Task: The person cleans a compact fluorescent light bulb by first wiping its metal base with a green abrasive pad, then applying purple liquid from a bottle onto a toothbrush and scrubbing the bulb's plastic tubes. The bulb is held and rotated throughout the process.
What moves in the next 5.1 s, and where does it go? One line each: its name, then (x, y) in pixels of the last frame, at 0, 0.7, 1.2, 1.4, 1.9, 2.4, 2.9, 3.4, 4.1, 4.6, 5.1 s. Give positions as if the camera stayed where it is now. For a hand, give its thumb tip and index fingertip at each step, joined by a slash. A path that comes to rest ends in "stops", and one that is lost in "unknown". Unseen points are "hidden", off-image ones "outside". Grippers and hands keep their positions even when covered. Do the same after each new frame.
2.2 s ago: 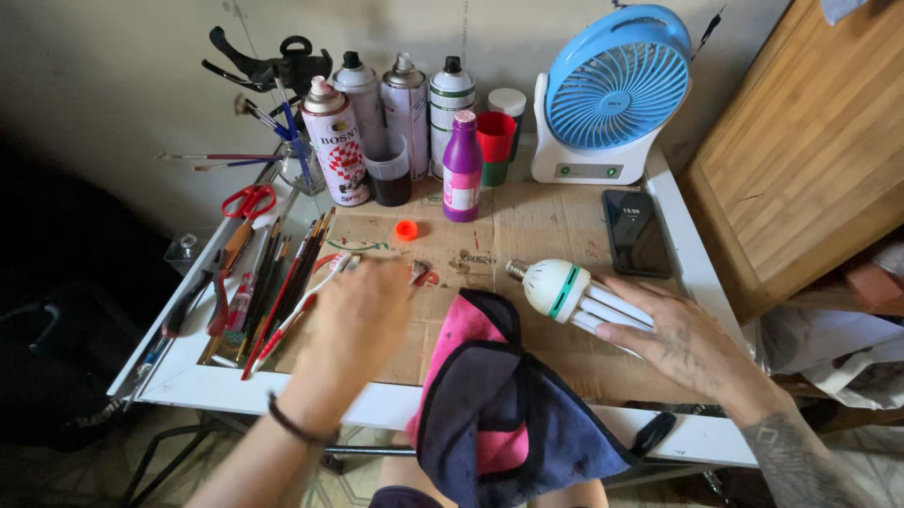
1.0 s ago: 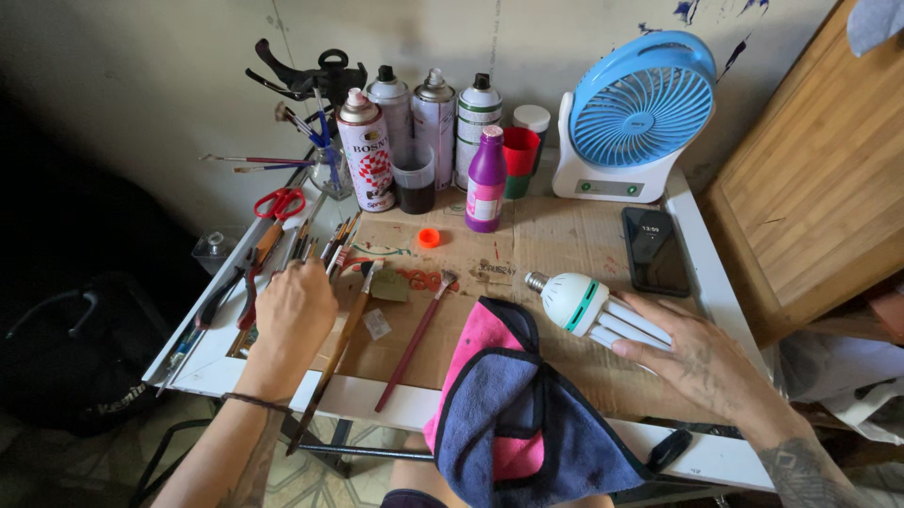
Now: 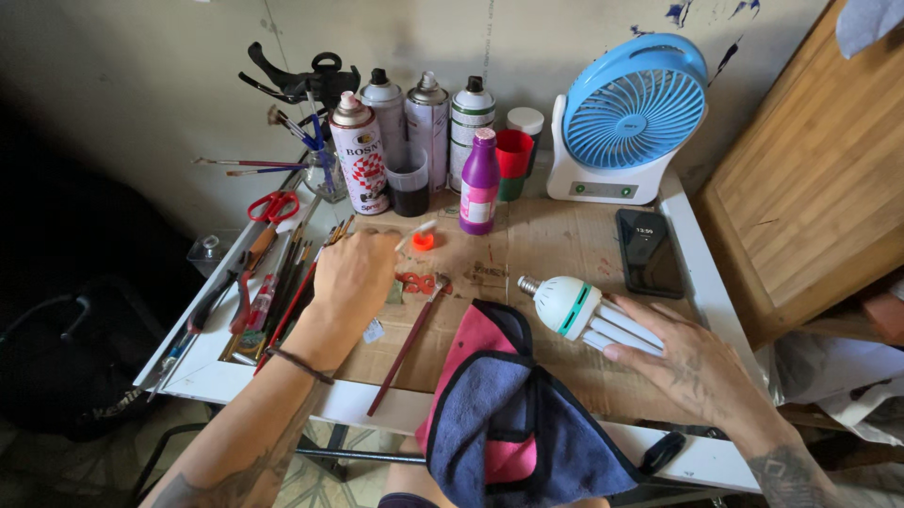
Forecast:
white compact fluorescent bulb: (592, 315) (592, 317) (593, 316) (594, 318) (587, 322) (585, 322) (584, 323) (579, 328) stops
red and white toothbrush: (398, 244) (403, 245) (392, 231) (426, 245) (536, 354) (551, 331) (542, 341) (547, 328) (548, 334) (543, 359) (547, 341)
left hand: (388, 255)/(388, 257) (381, 251)/(380, 253) (384, 240)/(381, 241) (417, 257)/(418, 255) (518, 369)/(527, 343) (521, 358)/(537, 329) (524, 358)/(541, 330) (520, 365)/(534, 336) (517, 379)/(531, 338) (518, 380)/(534, 342) (522, 371)/(535, 335)
right hand: (605, 352)/(618, 298) (608, 355)/(617, 295) (611, 354)/(617, 295) (604, 355)/(614, 296) (595, 366)/(610, 303) (600, 367)/(614, 306) (600, 368)/(610, 311) (599, 369)/(606, 314) (601, 378)/(600, 318) (598, 371)/(605, 314) (602, 379)/(603, 319)

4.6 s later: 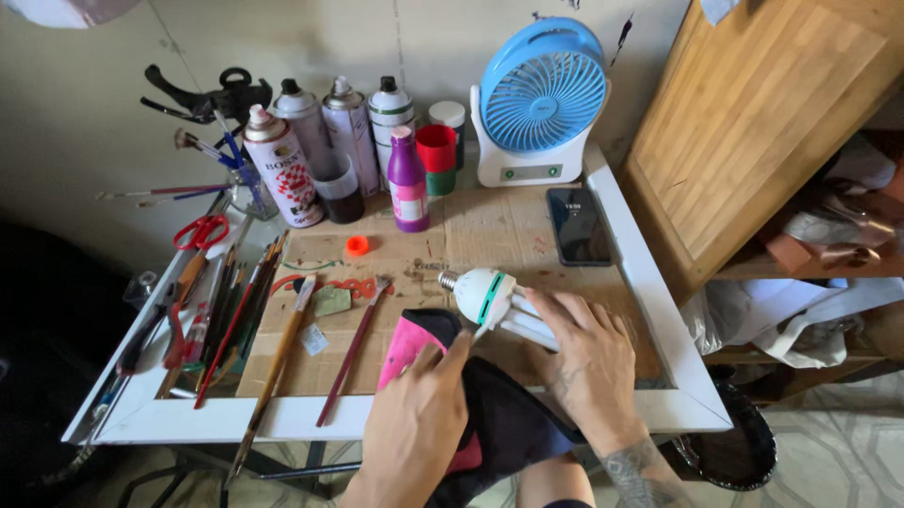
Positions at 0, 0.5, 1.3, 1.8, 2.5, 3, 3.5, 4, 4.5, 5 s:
white compact fluorescent bulb: (508, 306) (508, 307) (505, 306) (506, 304) (510, 299) (514, 304) (508, 323) (505, 327) (507, 325) (510, 312)
red and white toothbrush: (472, 339) (474, 321) (459, 324) (468, 322) (482, 436) (541, 478) outside (465, 344) (467, 355) (465, 362)
pink and navy cloth: (487, 416) (487, 416) (484, 416) (494, 421) (525, 482) (510, 492) outside outside stops
left hand: (457, 363)/(468, 324) (459, 354)/(468, 317) (439, 362)/(445, 324) (439, 364)/(449, 324) (508, 469)/(464, 416) (541, 468)/(515, 449) (510, 499)/(512, 474) (441, 379)/(458, 337) (446, 395)/(465, 350) (442, 404)/(462, 354)
right hand: (533, 343)/(531, 288) (537, 349)/(529, 293) (532, 342)/(528, 290) (528, 342)/(527, 290) (528, 331)/(535, 282) (531, 341)/(536, 290) (543, 358)/(536, 301) (531, 369)/(529, 304) (534, 364)/(537, 304) (536, 345)/(539, 297)

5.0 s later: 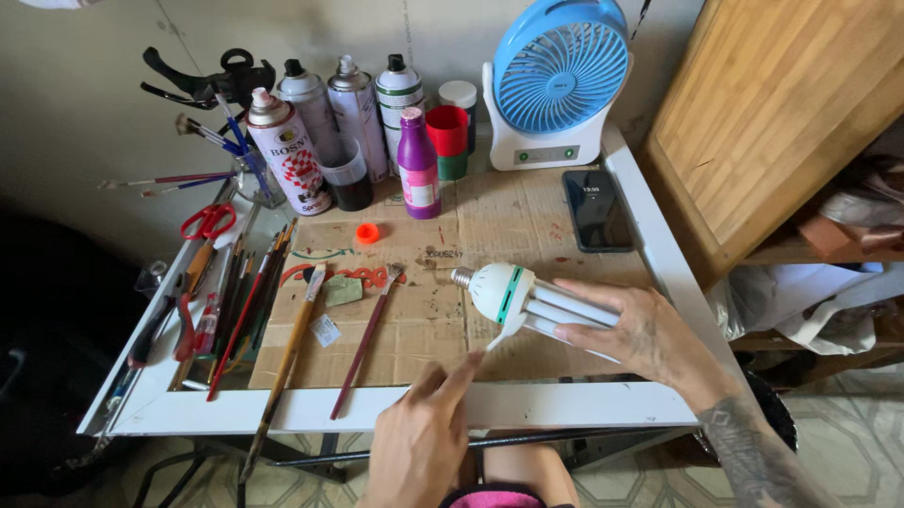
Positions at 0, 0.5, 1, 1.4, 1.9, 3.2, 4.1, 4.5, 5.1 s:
red and white toothbrush: (483, 353) (487, 318) (490, 333) (488, 344) (488, 333) (482, 319) (473, 345) (469, 341) (482, 306)
left hand: (460, 397)/(480, 345) (457, 366)/(475, 319) (466, 380)/(485, 326) (467, 385)/(483, 335) (467, 391)/(479, 338) (462, 382)/(473, 318) (452, 402)/(471, 329) (447, 395)/(460, 340) (461, 369)/(472, 310)
right hand: (557, 335)/(558, 284) (558, 341)/(561, 286) (553, 345)/(558, 285) (550, 356)/(552, 290) (550, 364)/(555, 303) (548, 358)/(550, 315) (551, 359)/(545, 319) (552, 359)/(545, 317) (557, 367)/(544, 317)

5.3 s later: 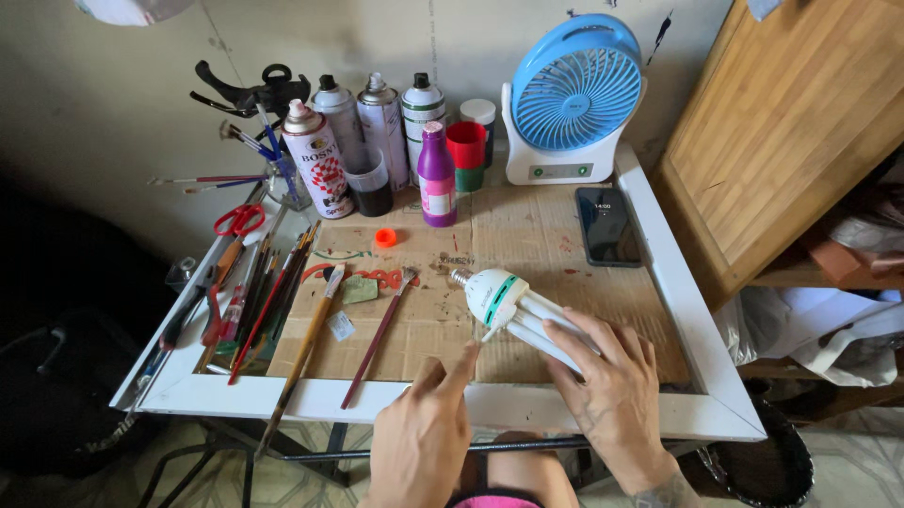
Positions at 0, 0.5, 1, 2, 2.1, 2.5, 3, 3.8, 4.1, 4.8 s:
red and white toothbrush: (479, 343) (485, 323) (491, 313) (357, 246) (358, 245) (358, 244) (343, 237) (320, 253) (314, 257) (311, 260)
purple bottle: (436, 178) (436, 178) (436, 178) (436, 178) (436, 178) (436, 178) (436, 178) (431, 178) (427, 187) (414, 210)
left hand: (460, 385)/(475, 333) (463, 374)/(478, 320) (470, 370)/(484, 316) (346, 255)/(345, 253) (346, 257)/(347, 255) (351, 248)/(351, 247) (332, 234)/(339, 232) (301, 262)/(310, 265) stops
right hand: (555, 364)/(550, 323) (557, 369)/(550, 325) (553, 355)/(557, 315) (551, 354)/(559, 314) (551, 353)/(560, 316) (550, 353)/(559, 316) (549, 352)/(561, 313) (432, 193)/(434, 156) (429, 213)/(429, 175) (431, 238)/(415, 196)

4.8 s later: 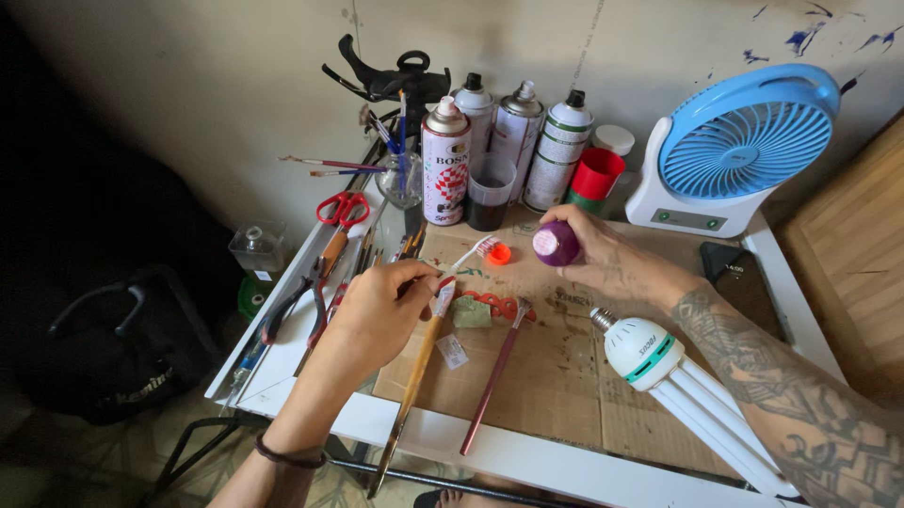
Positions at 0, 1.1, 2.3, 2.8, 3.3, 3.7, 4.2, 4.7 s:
left hand: (428, 285)/(433, 288) (422, 282)/(428, 286) (416, 279)/(421, 282) (421, 279)/(425, 282) (424, 278)/(429, 280) (433, 274)/(433, 275) (420, 275)/(424, 281) (417, 275)/(419, 276)
right hand: (559, 272)/(551, 224) (568, 275)/(541, 243) (561, 271)/(537, 241) (563, 271)/(537, 238) (563, 253)/(546, 212) (567, 254)/(544, 211) (569, 268)/(538, 233) (565, 267)/(537, 236)

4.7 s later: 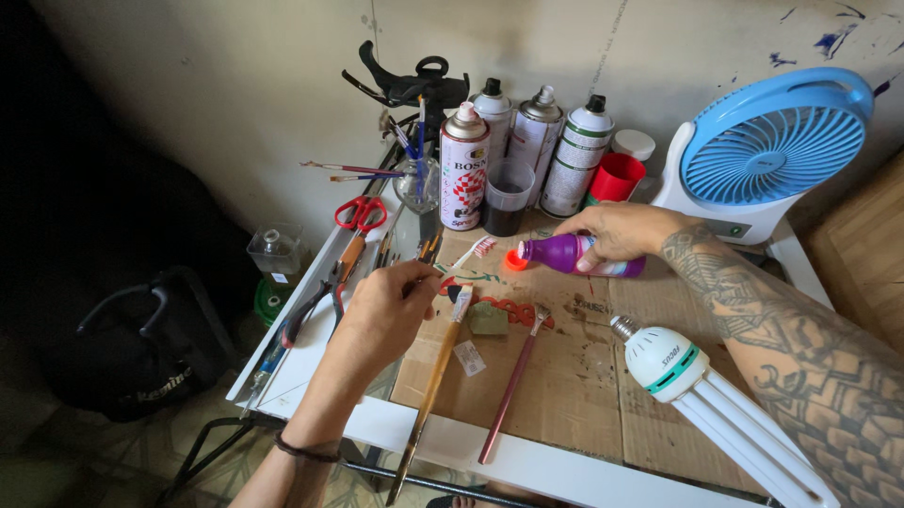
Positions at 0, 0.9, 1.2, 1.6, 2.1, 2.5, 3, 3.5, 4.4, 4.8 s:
red and white toothbrush: (445, 275) (448, 276) (455, 275) (488, 263) (494, 266) (490, 257) (630, 406) (641, 418) (662, 398) (661, 393)
purple bottle: (579, 254) (572, 248) (579, 231) (598, 212) stops
left hand: (435, 280)/(436, 281) (438, 279)/(440, 284) (448, 273)/(448, 269) (475, 272)/(479, 267) (476, 277)/(479, 273) (478, 269)/(481, 264) (609, 433)/(616, 401) (625, 444)/(645, 402) (634, 441)/(646, 399) (633, 444)/(648, 395)
right hand: (582, 273)/(554, 241) (577, 268)/(549, 235) (582, 251)/(563, 209) (591, 228)/(603, 183) (626, 234)/(641, 191) (754, 365)/(744, 323) (727, 450)/(743, 395) (724, 460)/(752, 412) (727, 474)/(753, 428) (733, 477)/(751, 437)

